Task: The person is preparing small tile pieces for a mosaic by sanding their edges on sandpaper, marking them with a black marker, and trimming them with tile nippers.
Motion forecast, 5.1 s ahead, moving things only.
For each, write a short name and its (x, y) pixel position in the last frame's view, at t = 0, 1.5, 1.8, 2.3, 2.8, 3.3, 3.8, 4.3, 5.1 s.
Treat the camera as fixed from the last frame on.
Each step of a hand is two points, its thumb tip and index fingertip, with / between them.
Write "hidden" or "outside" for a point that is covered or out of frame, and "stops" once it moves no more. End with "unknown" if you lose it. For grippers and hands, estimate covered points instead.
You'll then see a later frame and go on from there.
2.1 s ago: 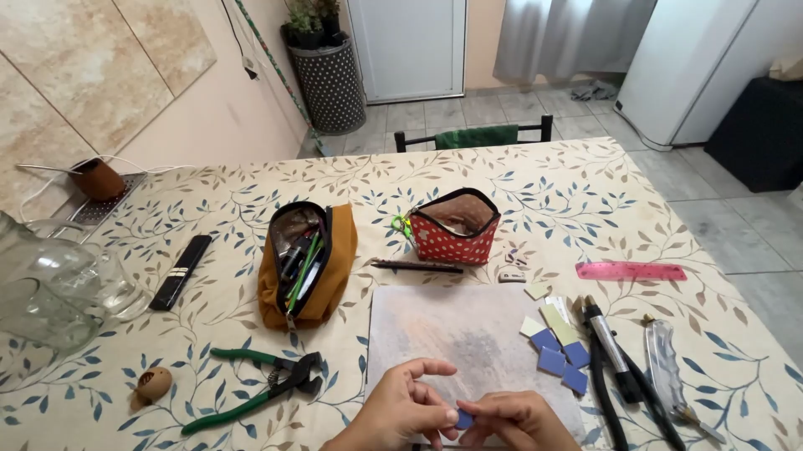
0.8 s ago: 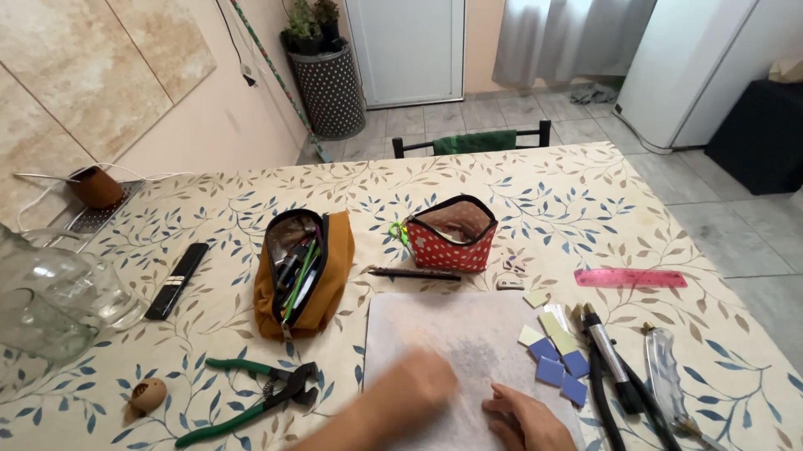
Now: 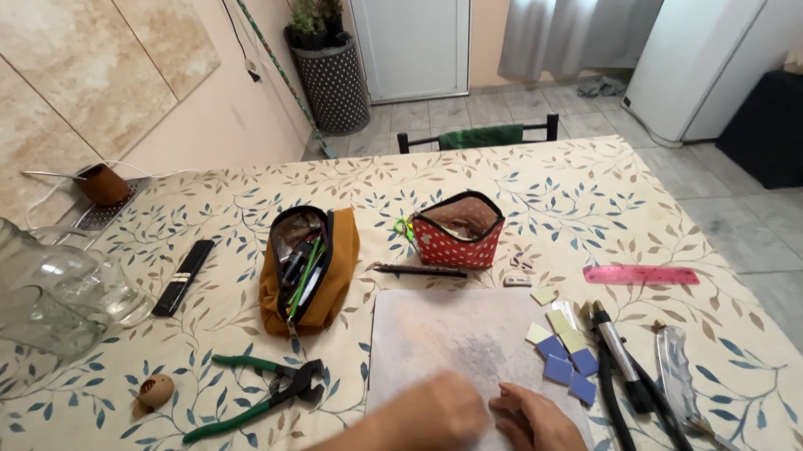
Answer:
left hand: (475, 415)/(470, 421) (454, 403)/(456, 412) (398, 342)/(407, 345) (467, 412)/(465, 419) (445, 386)/(447, 391) (395, 329)/(390, 341) (452, 398)/(451, 395) (475, 390)/(471, 381) (482, 430)/(472, 431)
right hand: (500, 419)/(502, 386) (502, 426)/(503, 389) (506, 423)/(504, 389) (508, 426)/(504, 390) (505, 428)/(503, 393) (513, 423)/(503, 391) (515, 426)/(504, 390) (478, 408)/(477, 373) (495, 446)/(501, 377)

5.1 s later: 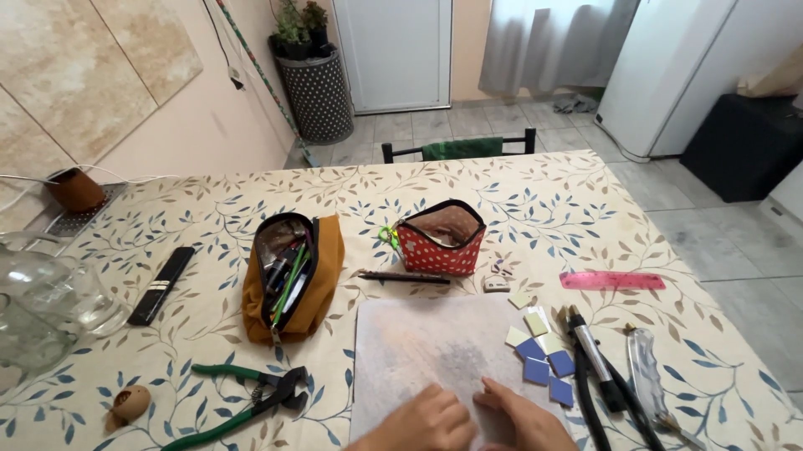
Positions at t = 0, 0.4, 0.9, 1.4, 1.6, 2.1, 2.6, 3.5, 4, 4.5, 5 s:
small blue teardrop-shaped tile piece: hidden hidden hidden hidden hidden hidden hidden (454, 405) (457, 413) (456, 418) (444, 417)
left hand: (466, 431)/(457, 432) (460, 416)/(444, 423) (387, 352)/(400, 350) (473, 427)/(468, 426) (401, 357)/(411, 355) (495, 427)/(500, 427) (443, 374)/(444, 387) (458, 412)/(451, 390) (456, 418)/(453, 393) (452, 429)/(428, 389) (435, 400)/(439, 407)
right hand: (479, 447)/(484, 379) (494, 426)/(488, 378) (488, 440)/(487, 374) (514, 396)/(505, 354) (482, 445)/(498, 364) (487, 431)/(504, 359) (487, 444)/(502, 363) (462, 415)/(457, 397) (461, 423)/(457, 395) (461, 424)/(456, 404) (446, 424)/(440, 410)

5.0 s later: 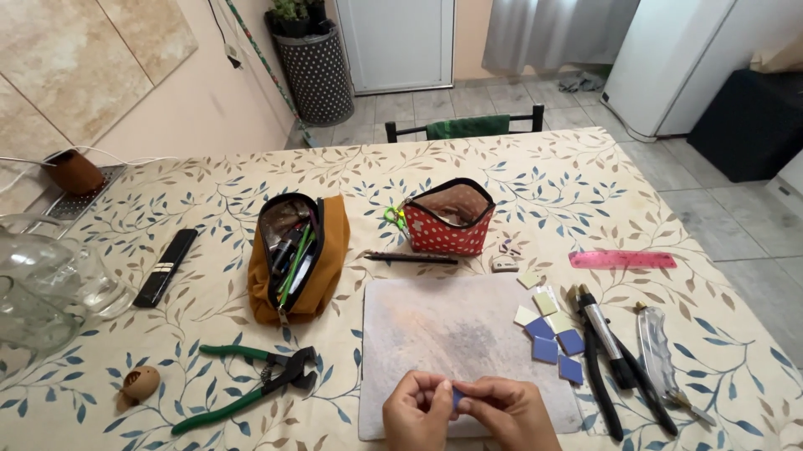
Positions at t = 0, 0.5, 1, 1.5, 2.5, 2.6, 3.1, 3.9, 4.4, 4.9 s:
small blue teardrop-shaped tile piece: (455, 398) (460, 394) (458, 369) (456, 317) (459, 315) (458, 313) (459, 318) (459, 316) (465, 312) (456, 314)
left hand: (446, 382)/(450, 388) (451, 382)/(458, 381) (457, 387)/(457, 354) (459, 321)/(459, 313) (443, 304)/(460, 303) (468, 320)/(465, 302) (446, 305)/(455, 303) (452, 311)/(458, 304) (457, 327)/(463, 295) (452, 325)/(449, 303)
right hand: (457, 405)/(451, 391) (464, 400)/(456, 381) (463, 374)/(456, 356) (466, 320)/(470, 320) (467, 318)/(468, 294) (469, 318)/(464, 303) (465, 322)/(465, 316) (466, 325)/(464, 315) (466, 328)/(469, 302) (460, 328)/(459, 301)

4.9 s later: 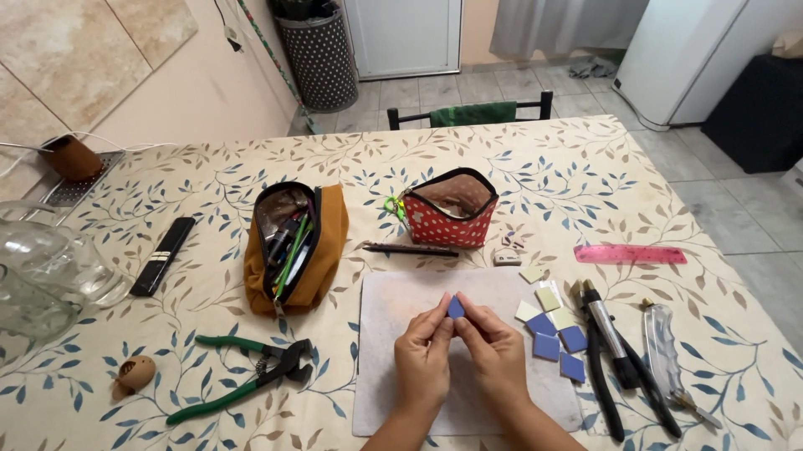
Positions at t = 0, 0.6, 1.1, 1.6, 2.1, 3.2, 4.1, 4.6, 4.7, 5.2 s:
left hand: (451, 320)/(448, 296) (451, 324)/(450, 320) (441, 323)/(449, 308) (439, 310)/(445, 303) (425, 320)/(434, 329) (469, 339)/(473, 346) (418, 302)/(427, 313) (484, 376)/(483, 376) (431, 317)/(441, 321) (433, 319)/(439, 326)
right hand: (458, 322)/(458, 295) (461, 326)/(466, 312) (457, 329)/(460, 316) (472, 369)/(480, 306) (484, 426)/(505, 318) (481, 416)/(513, 309) (481, 417)/(510, 307) (478, 410)/(511, 310) (481, 418)/(512, 309) (497, 411)/(509, 311)

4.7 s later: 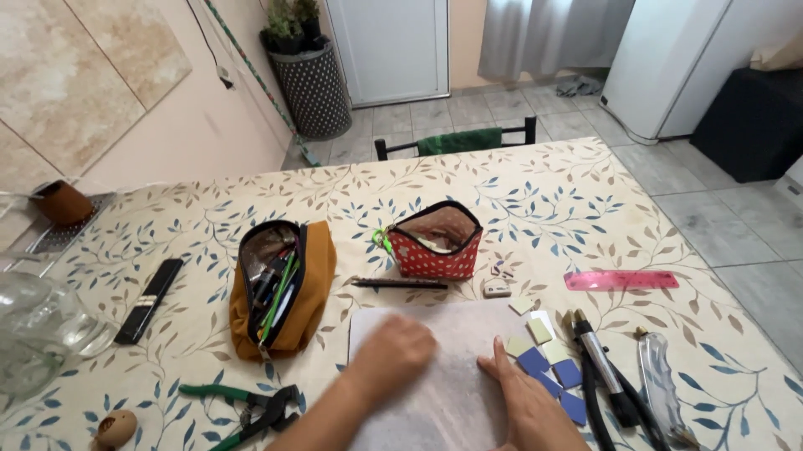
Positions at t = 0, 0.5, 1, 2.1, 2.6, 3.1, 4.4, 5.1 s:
left hand: (418, 353)/(428, 357) (420, 355)/(427, 362) (409, 338)/(412, 341) (450, 378)/(445, 382) (409, 366)/(413, 375) (462, 415)/(452, 417) (373, 342)/(379, 341) (435, 404)/(423, 361)
right hand: outside/(500, 341) (492, 449)/(497, 342) (461, 412)/(458, 360) (462, 448)/(485, 345) (455, 445)/(476, 357) (456, 442)/(486, 351) outside/(475, 349) (426, 416)/(427, 397)

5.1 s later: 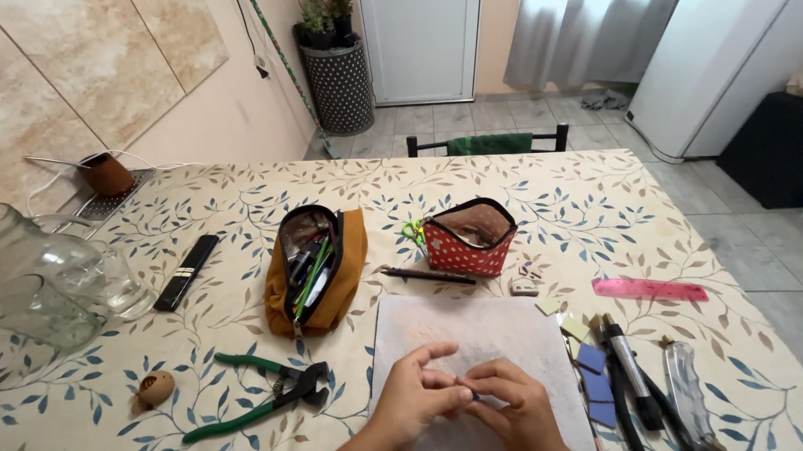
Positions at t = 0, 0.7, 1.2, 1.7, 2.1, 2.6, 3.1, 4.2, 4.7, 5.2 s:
small blue teardrop-shaped tile piece: (472, 393) (458, 393) (461, 397) (455, 403) (463, 401) (462, 402) (465, 410) hidden hidden hidden
left hand: (471, 393)/(457, 352) (455, 386)/(429, 342) (439, 388)/(427, 352) (469, 402)/(456, 364) (443, 394)/(441, 362) (462, 405)/(461, 391) (472, 417)/(470, 398) (435, 393)/(435, 399) (448, 421)/(442, 422) (401, 365)/(410, 372)
right hand: (460, 404)/(462, 386) (481, 391)/(468, 383) (465, 406)/(486, 353) (464, 414)/(489, 356) (469, 410)/(495, 358) (475, 408)/(488, 364) (472, 409)/(490, 377) outside/(498, 365) stops

